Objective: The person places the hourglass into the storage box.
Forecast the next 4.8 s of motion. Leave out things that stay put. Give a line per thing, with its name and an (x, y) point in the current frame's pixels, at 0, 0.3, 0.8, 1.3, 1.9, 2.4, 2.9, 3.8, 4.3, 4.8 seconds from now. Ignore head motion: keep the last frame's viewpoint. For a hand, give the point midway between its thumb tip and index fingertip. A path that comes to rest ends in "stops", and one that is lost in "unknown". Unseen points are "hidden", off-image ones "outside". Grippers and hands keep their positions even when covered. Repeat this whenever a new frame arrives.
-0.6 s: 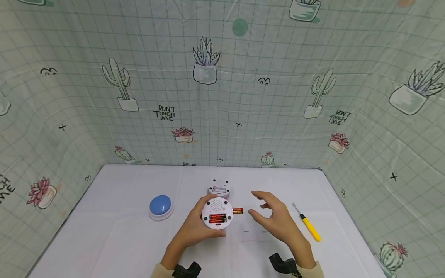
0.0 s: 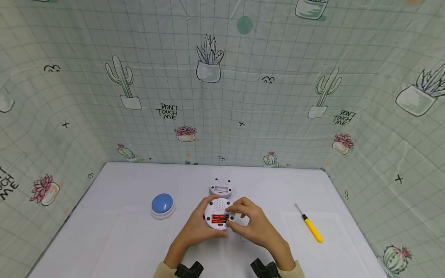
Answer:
round white sound button: (219, 214) (219, 213) (219, 214) (220, 214) (221, 214) (222, 215) (219, 213) (210, 208) (211, 209) (213, 210)
red and black battery: (220, 222) (219, 221) (220, 221) (222, 220) (229, 219) (234, 216) (247, 208) (257, 207) (255, 208) (254, 209)
red and black battery: (220, 217) (219, 216) (220, 217) (220, 217) (221, 218) (222, 218) (218, 216) (212, 211) (212, 211) (214, 213)
left hand: (226, 212) (226, 211) (226, 212) (227, 212) (228, 213) (228, 214) (224, 211) (216, 206) stops
right hand: (228, 216) (227, 218) (228, 220) (231, 219) (236, 219) (242, 215) (254, 207) (263, 208) (261, 208) (259, 205)

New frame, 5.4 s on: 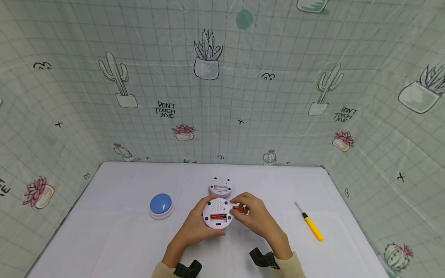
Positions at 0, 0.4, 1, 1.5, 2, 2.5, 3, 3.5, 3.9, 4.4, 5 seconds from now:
red and black battery: (218, 216) (218, 217) (219, 217) (220, 218) (239, 206) (253, 207) (255, 213) stops
right hand: (232, 207) (223, 215) (225, 214) (225, 218) (242, 206) (258, 207) (259, 213) (259, 214) (260, 212) (261, 208) (244, 204)

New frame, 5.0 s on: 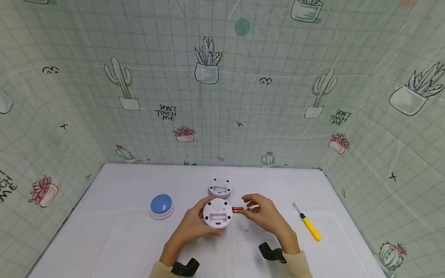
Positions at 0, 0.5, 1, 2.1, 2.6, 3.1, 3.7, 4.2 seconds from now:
round white sound button: (218, 213) (221, 213) (236, 206) (252, 191) stops
left hand: (220, 212) (222, 212) (235, 205) (249, 189) (249, 186) (246, 185) (212, 181) (183, 189)
right hand: (243, 204) (231, 211) (243, 207) (257, 190) (257, 190) (259, 187) (247, 185) (217, 187)

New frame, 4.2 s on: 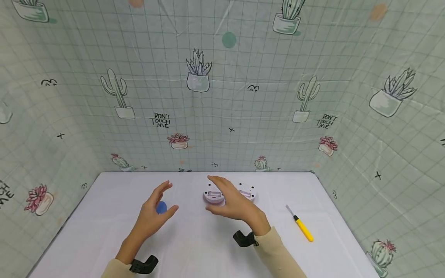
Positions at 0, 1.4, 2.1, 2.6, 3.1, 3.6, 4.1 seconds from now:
blue-topped white sound button: (160, 209) (160, 209) (160, 209) (157, 211) (168, 208) (194, 205) (209, 206)
left hand: (177, 192) (140, 218) (155, 211) (156, 214) (167, 207) (191, 203) (205, 199)
right hand: (210, 190) (178, 205) (171, 209) (168, 210) (177, 205) (202, 204) (219, 200)

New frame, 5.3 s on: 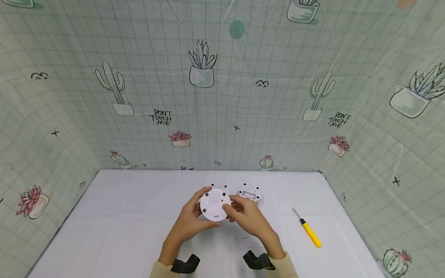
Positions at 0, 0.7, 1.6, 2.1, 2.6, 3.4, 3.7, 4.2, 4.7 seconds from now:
blue-topped white sound button: (216, 205) (212, 205) (210, 211) (210, 211) (210, 212) (211, 209) (211, 211) (206, 206) (203, 205)
white battery cover: (216, 212) (214, 211) (214, 216) (215, 215) (216, 213) (218, 207) (217, 206) (233, 201) (239, 213)
left hand: (218, 204) (216, 202) (216, 207) (214, 206) (216, 205) (213, 204) (214, 206) (208, 203) (205, 202)
right hand: (225, 201) (219, 210) (215, 215) (216, 215) (218, 215) (220, 210) (224, 207) (239, 201) (240, 214)

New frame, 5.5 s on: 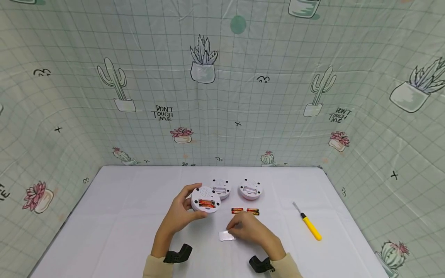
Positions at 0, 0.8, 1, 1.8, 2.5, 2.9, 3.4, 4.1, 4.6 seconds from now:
yellow-handled screwdriver: (307, 222) (307, 222) (307, 222) (307, 222) (303, 212) (274, 196) (244, 200) (235, 207) (234, 211)
left hand: (207, 198) (209, 199) (207, 197) (208, 196) (208, 197) (210, 199) (208, 195) (215, 199) (216, 204)
right hand: (230, 229) (233, 215) (241, 206) (302, 209) (299, 208) (269, 192) (241, 200) (234, 211) (233, 214)

